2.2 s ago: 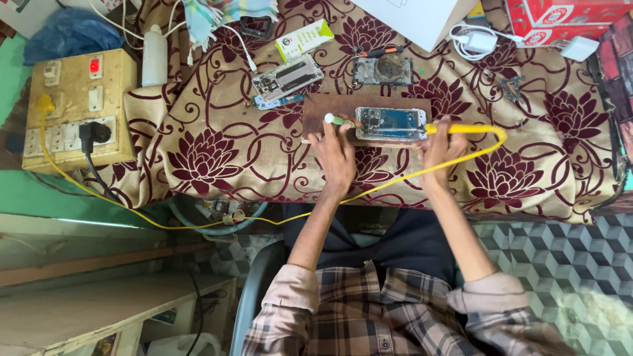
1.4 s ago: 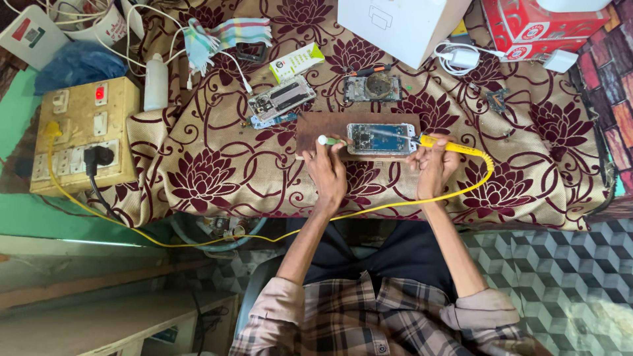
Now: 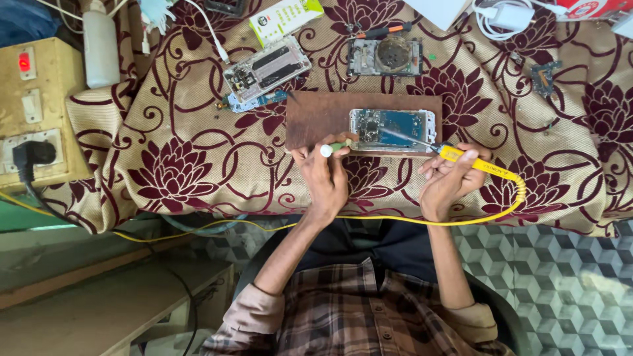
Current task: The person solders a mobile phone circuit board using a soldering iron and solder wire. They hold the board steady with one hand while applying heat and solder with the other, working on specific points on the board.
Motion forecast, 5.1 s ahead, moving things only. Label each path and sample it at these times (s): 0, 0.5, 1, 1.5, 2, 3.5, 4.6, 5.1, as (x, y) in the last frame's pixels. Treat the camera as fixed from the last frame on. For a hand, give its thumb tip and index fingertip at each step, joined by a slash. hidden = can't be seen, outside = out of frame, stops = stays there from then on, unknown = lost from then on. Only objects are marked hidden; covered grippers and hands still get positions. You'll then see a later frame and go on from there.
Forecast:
yellow soldering iron: (453, 154) (438, 163) (444, 149) (427, 110) (444, 128) (479, 149) (461, 155) (456, 159)
left hand: (335, 149)/(340, 140) (332, 152)/(339, 142) (333, 152)/(340, 139) (337, 149)/(343, 140) (338, 152)/(344, 144) (332, 147)/(338, 141) (338, 154)/(346, 152) (340, 155)/(348, 149)
right hand: (476, 154)/(461, 151) (459, 157)/(448, 158) (462, 135)/(453, 150) (438, 89)/(436, 101) (463, 111)/(450, 124) (505, 150)/(474, 144) (483, 152)/(461, 150) (474, 151)/(462, 155)

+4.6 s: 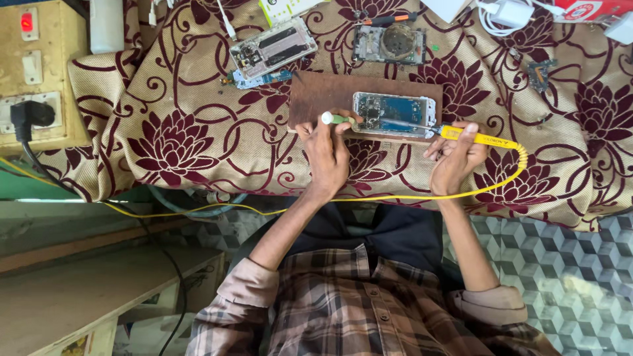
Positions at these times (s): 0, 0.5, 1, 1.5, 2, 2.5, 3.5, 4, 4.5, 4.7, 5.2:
yellow soldering iron: (453, 133) (448, 136) (429, 108) (418, 99) (430, 99) (432, 118) (445, 138) (428, 129) (438, 91) (441, 80) (446, 92)
right hand: (475, 129)/(454, 128) (466, 128)/(454, 133) (441, 104)/(446, 115) (438, 95)/(450, 108) (419, 98)/(427, 101) (441, 109)/(443, 116) (460, 131)/(458, 137) (434, 118)/(439, 136) (433, 74)/(443, 92) (431, 71)/(439, 90) (446, 78)/(454, 94)

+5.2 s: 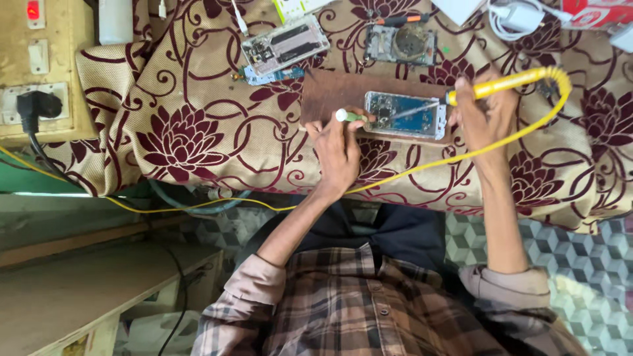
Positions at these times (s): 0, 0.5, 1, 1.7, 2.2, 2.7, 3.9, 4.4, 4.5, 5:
yellow soldering iron: (459, 97) (457, 125) (454, 137) (456, 103) (453, 128) (475, 139) (452, 137) (450, 137) (449, 135) (444, 142)
right hand: (459, 82)/(466, 99) (458, 112)/(464, 128) (463, 123)/(466, 142) (465, 85)/(477, 110) (466, 108)/(463, 138) (489, 130)/(469, 136) (454, 135)/(452, 123) (449, 135)/(447, 126) (451, 135)/(447, 127) (444, 139)/(441, 131)

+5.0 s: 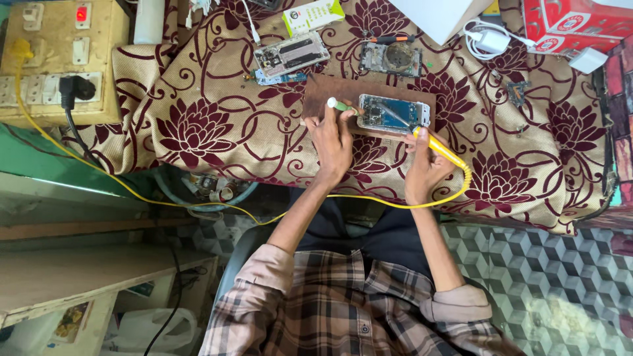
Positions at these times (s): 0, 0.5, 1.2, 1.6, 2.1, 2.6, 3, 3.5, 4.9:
yellow soldering iron: (423, 135) (419, 135) (418, 134) (419, 132) (421, 134) (445, 128) (456, 129) (460, 124) (469, 133)
green screwdriver with white cap: (341, 106) (341, 105) (340, 105) (340, 106) (340, 106) (335, 102) (329, 102) (359, 118) (363, 112)
left hand: (342, 115)/(345, 106) (343, 113)/(346, 105) (341, 114)/(345, 105) (343, 111)/(347, 106) (343, 114)/(350, 107) (342, 112)/(344, 103) (337, 108)/(340, 97) (337, 123)/(368, 116) unknown
right hand: (423, 132)/(421, 127) (419, 130)/(417, 130) (419, 131)/(415, 128) (421, 128)/(418, 128) (424, 128)/(422, 134) (456, 121)/(442, 130) (470, 121)/(455, 126) (469, 121)/(457, 125) (477, 131)/(468, 132)

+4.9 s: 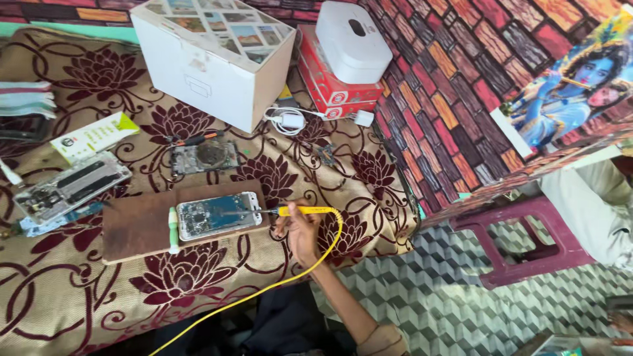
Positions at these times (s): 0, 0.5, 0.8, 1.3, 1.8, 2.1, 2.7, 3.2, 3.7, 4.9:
yellow soldering iron: (288, 211) (287, 208) (284, 200) (295, 230) (302, 194) (275, 176) (232, 166) (233, 175) (268, 202) (273, 210)
green screwdriver with white cap: (173, 230) (173, 230) (173, 230) (173, 230) (173, 230) (173, 230) (159, 241) (141, 259) (136, 250) hidden
right hand: (292, 207)/(287, 209) (296, 197)/(291, 196) (287, 197)/(284, 197) (300, 222)/(295, 220) (309, 185)/(301, 189) (279, 171)/(271, 173) (226, 164)/(226, 164) (223, 172)/(224, 171) (275, 202)/(263, 199) (285, 207)/(272, 207)

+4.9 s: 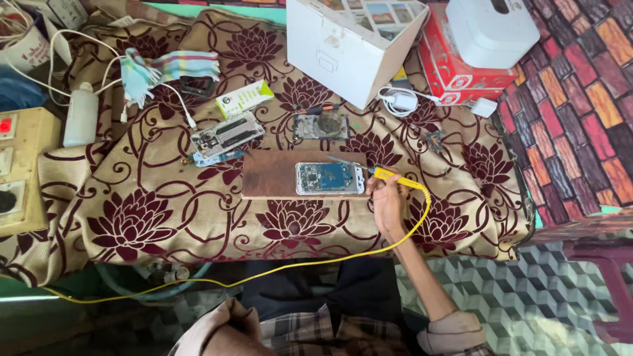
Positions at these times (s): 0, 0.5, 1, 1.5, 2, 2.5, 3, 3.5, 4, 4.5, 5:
yellow soldering iron: (385, 175) (385, 175) (372, 184) (370, 182) (373, 182) (372, 186) stops
green screwdriver with white cap: hidden (276, 193) (279, 178) (280, 168) stops
left hand: (171, 246)/(194, 226) (287, 187)/(290, 182) (281, 176)/(290, 172) (281, 177)/(288, 174) stops
right hand: (397, 174)/(384, 173) (396, 176)/(384, 175) (379, 178)/(370, 178) (374, 179)/(367, 183) (380, 175)/(371, 181) (378, 178)/(371, 185) stops

